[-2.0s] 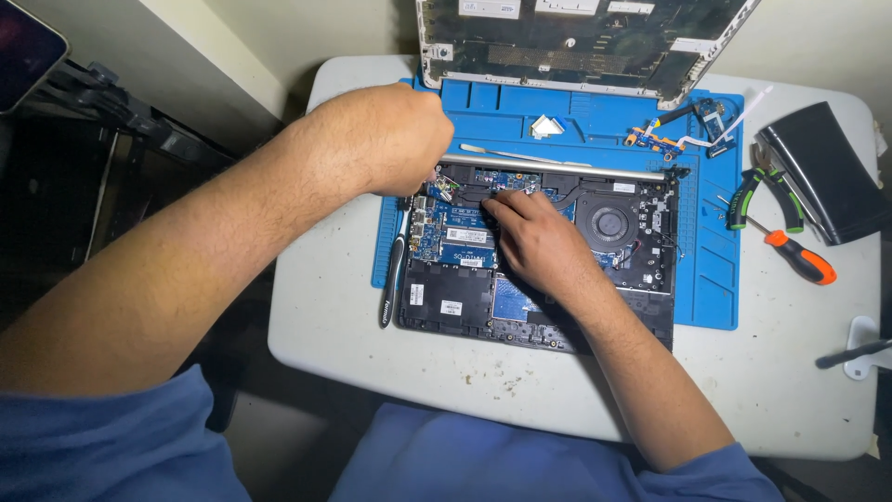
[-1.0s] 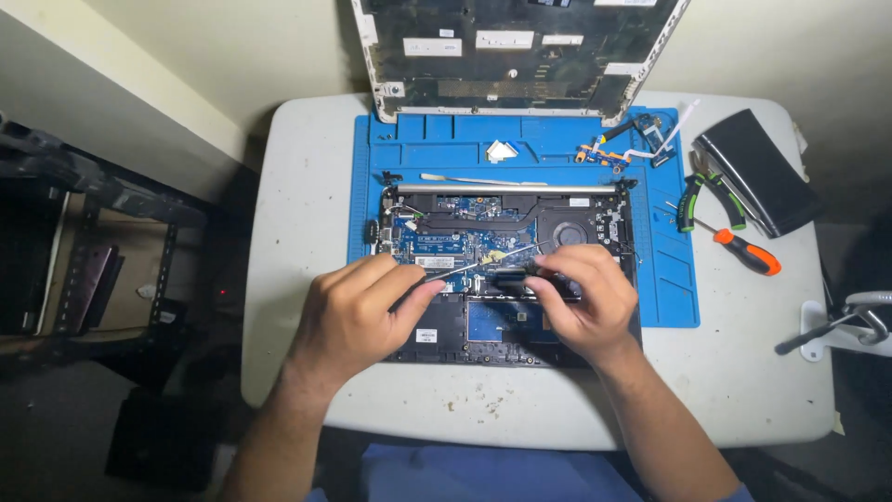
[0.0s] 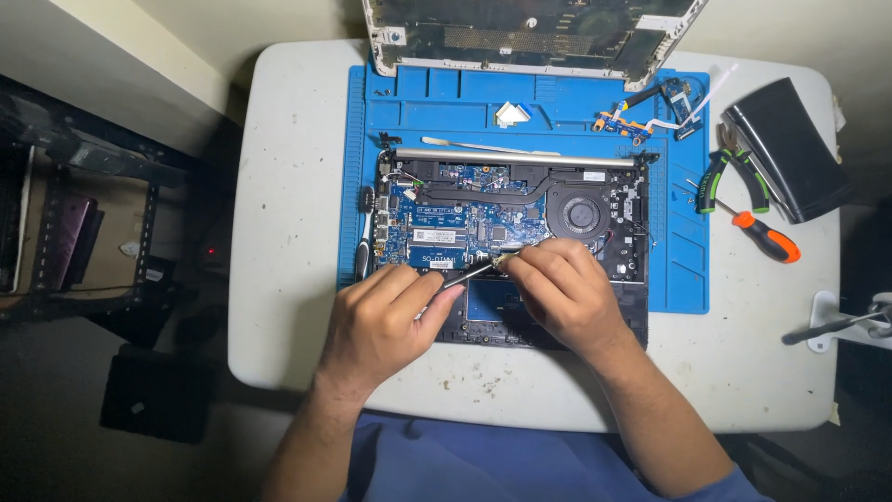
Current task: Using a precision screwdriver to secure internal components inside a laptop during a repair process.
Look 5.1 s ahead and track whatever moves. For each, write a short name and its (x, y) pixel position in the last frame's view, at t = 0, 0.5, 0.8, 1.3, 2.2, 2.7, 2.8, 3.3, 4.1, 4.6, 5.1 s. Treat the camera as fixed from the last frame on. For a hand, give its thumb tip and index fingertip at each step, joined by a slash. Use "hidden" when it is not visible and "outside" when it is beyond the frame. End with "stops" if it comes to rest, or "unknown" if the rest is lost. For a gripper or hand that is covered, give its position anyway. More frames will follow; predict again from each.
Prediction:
precision screwdriver with yellow tape: (463, 275) (458, 279) (465, 288) (462, 289) (450, 279) (444, 267) (445, 265) (455, 219) hidden hidden hidden
left hand: (453, 291)/(441, 284) (433, 299)/(422, 295) (438, 303)/(421, 306) (435, 304)/(422, 306) (420, 296)/(417, 289) (421, 281)/(422, 270) (420, 278)/(424, 267) (409, 184)/(434, 202) (470, 150)/(457, 185) (478, 155)/(464, 192) (479, 160)/(462, 202)
right hand: (511, 261)/(506, 266) (572, 228)/(565, 235) (560, 238)/(559, 242) (557, 237)/(557, 242) (539, 236)/(534, 236) (534, 239)/(527, 239) (533, 240)/(527, 237) (545, 238)/(520, 198) (538, 241)/(505, 203) stops

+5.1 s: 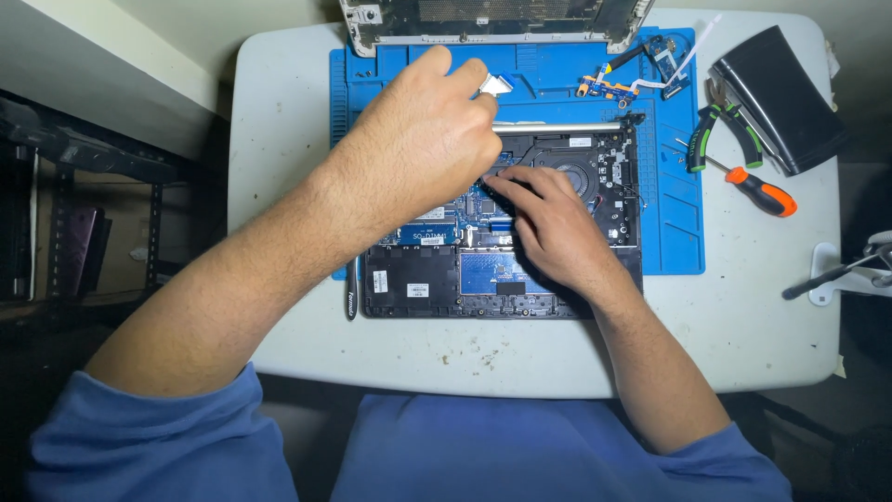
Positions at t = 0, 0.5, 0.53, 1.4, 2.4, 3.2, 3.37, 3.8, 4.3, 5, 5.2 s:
precision screwdriver with yellow tape: hidden hidden hidden hidden hidden hidden hidden hidden hidden (463, 185) (467, 209)
left hand: (453, 126)/(439, 169) (480, 138)/(456, 176) (482, 130)/(458, 169) (478, 116)/(465, 147) (480, 116)/(460, 141) (481, 119)/(465, 148) (483, 137)/(464, 149) (485, 128)/(461, 141) (488, 120)/(471, 153) (449, 190)/(428, 187) (444, 216)/(423, 221)
right hand: (526, 213)/(489, 177) (519, 225)/(490, 185) (519, 224)/(491, 185) (515, 221)/(490, 190) (517, 222)/(491, 191) (513, 220)/(491, 190) (515, 222)/(491, 191) (516, 220)/(491, 191) (524, 219)/(492, 191) (543, 199)/(553, 191) (534, 215)/(536, 217)

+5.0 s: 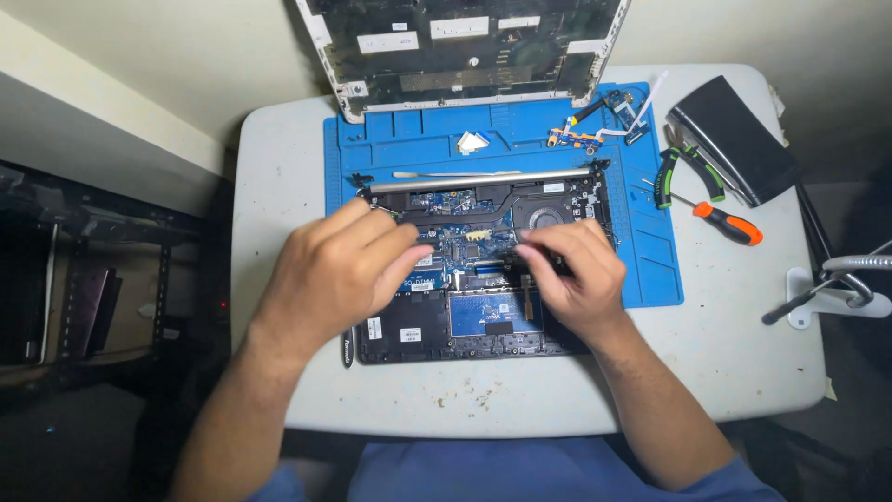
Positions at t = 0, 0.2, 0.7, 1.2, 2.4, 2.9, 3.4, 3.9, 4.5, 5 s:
precision screwdriver with yellow tape: (440, 241) (446, 262) (443, 276) (446, 283) (446, 284) (445, 280) (445, 278) (446, 278) (441, 276) (437, 267)
left hand: (429, 246)/(409, 244) (426, 269)/(407, 275) (436, 288)/(428, 288) (439, 295)/(431, 290) (435, 293)/(432, 288) (431, 293)/(423, 287) (424, 295)/(418, 292) (426, 292)/(420, 289) (422, 290)/(416, 286) (414, 278)/(408, 268)
right hand: (518, 246)/(526, 239) (511, 262)/(514, 263) (503, 259)/(505, 245) (489, 264)/(491, 255) (489, 268)/(483, 266) (514, 248)/(513, 249) (547, 224)/(543, 230) (546, 226)/(540, 228) stops

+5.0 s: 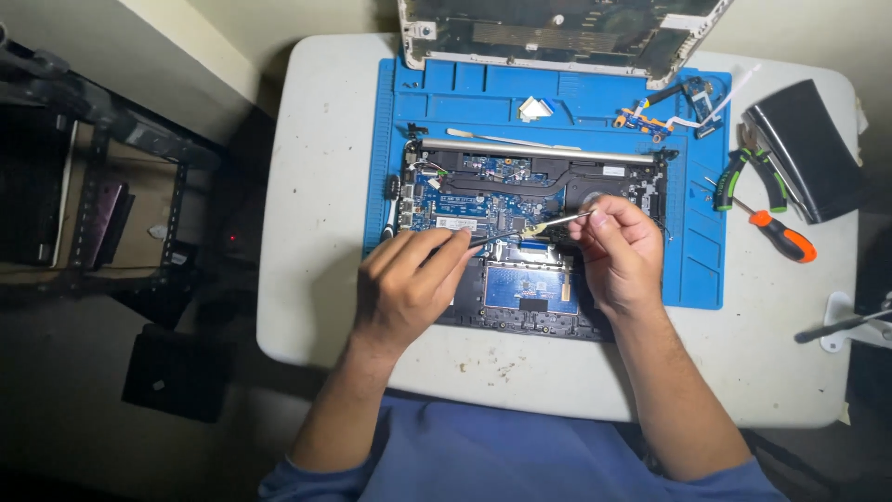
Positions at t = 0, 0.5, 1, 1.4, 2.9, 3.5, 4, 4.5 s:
precision screwdriver with yellow tape: (499, 237) (505, 228) (517, 170) hidden hidden hidden (556, 158) hidden
left hand: (472, 245)/(470, 234) (480, 238)/(483, 226) (471, 126)/(473, 166) (533, 110)/(516, 143) (564, 116)/(539, 143) (567, 114)/(550, 124) (566, 105)/(559, 134) (557, 129)/(562, 143)
right hand: (597, 213)/(591, 212) (596, 212)/(590, 211) (593, 217)/(575, 176) (584, 215)/(553, 169) (580, 218)/(555, 170) (574, 226)/(555, 179) (571, 230)/(552, 184) (577, 228)/(557, 189)

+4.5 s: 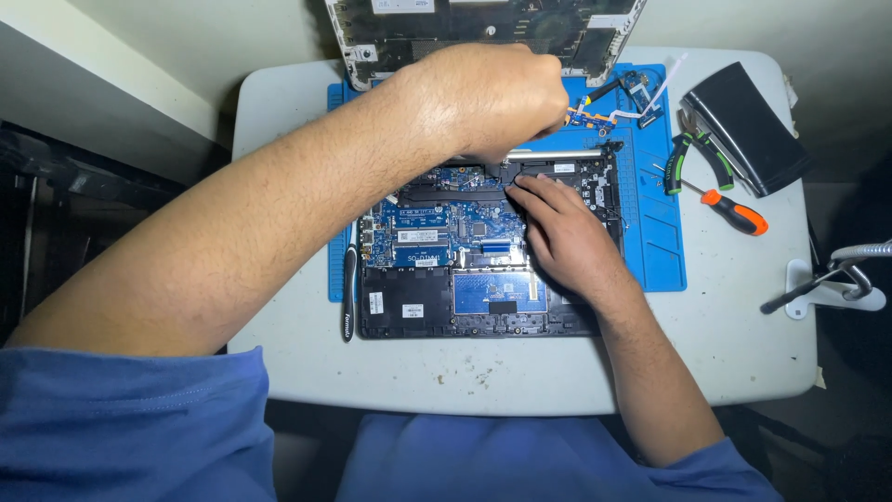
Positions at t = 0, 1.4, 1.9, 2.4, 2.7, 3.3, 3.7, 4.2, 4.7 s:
precision screwdriver with yellow tape: hidden hidden hidden hidden (501, 157) (329, 115) (274, 228) (284, 228) (257, 189)
left hand: (500, 128)/(506, 141) (521, 122)/(511, 120) (522, 112)/(511, 122) (517, 129)/(512, 122) (523, 110)/(513, 122) (352, 119)/(339, 129) (290, 246)/(292, 248) (304, 244)/(298, 245) (353, 186)/(357, 175)
right hand: (534, 222)/(510, 187) (534, 223)/(509, 189) (535, 223)/(509, 189) (533, 223)/(506, 189) (533, 224)/(506, 189) (526, 225)/(505, 190) (522, 224)/(500, 192) (521, 225)/(500, 192) (446, 237)/(433, 228)

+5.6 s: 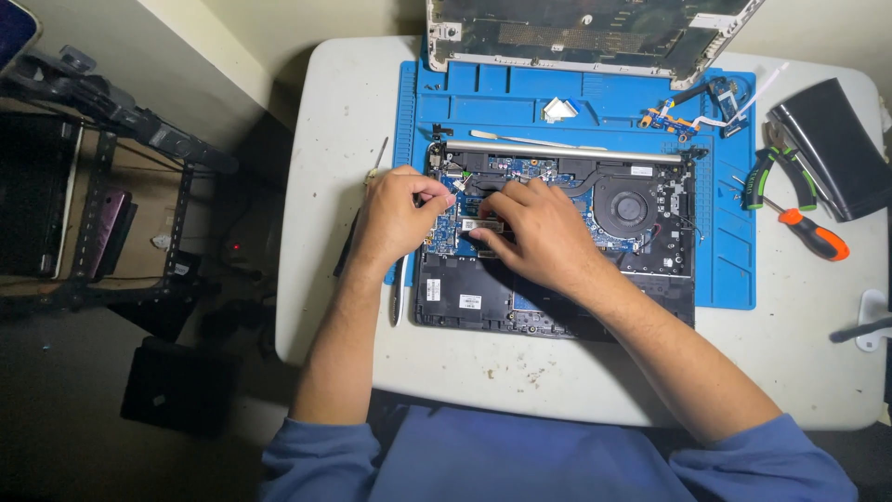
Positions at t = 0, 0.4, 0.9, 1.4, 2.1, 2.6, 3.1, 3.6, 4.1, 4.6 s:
black and white toothbrush: (401, 283) (401, 283) (401, 283) (401, 283) (401, 283) (401, 283) (401, 283) (401, 283) (401, 283) (410, 238)
left hand: (446, 198)/(449, 193) (448, 196)/(451, 190) (447, 199)/(453, 195) (449, 202)/(450, 198) (440, 205)/(445, 203) (440, 209)/(446, 206) (438, 210)/(442, 208) (437, 207)/(440, 208) (438, 207)/(442, 205) (401, 262)/(398, 252)
right hand: (477, 234)/(486, 218) (478, 232)/(482, 213) (476, 226)/(472, 213) (469, 201)/(461, 192) (455, 187)/(455, 187) (461, 192)/(458, 183) (461, 213)/(459, 206) (463, 210)/(457, 202) (463, 210)/(455, 200) (598, 217)/(621, 226)

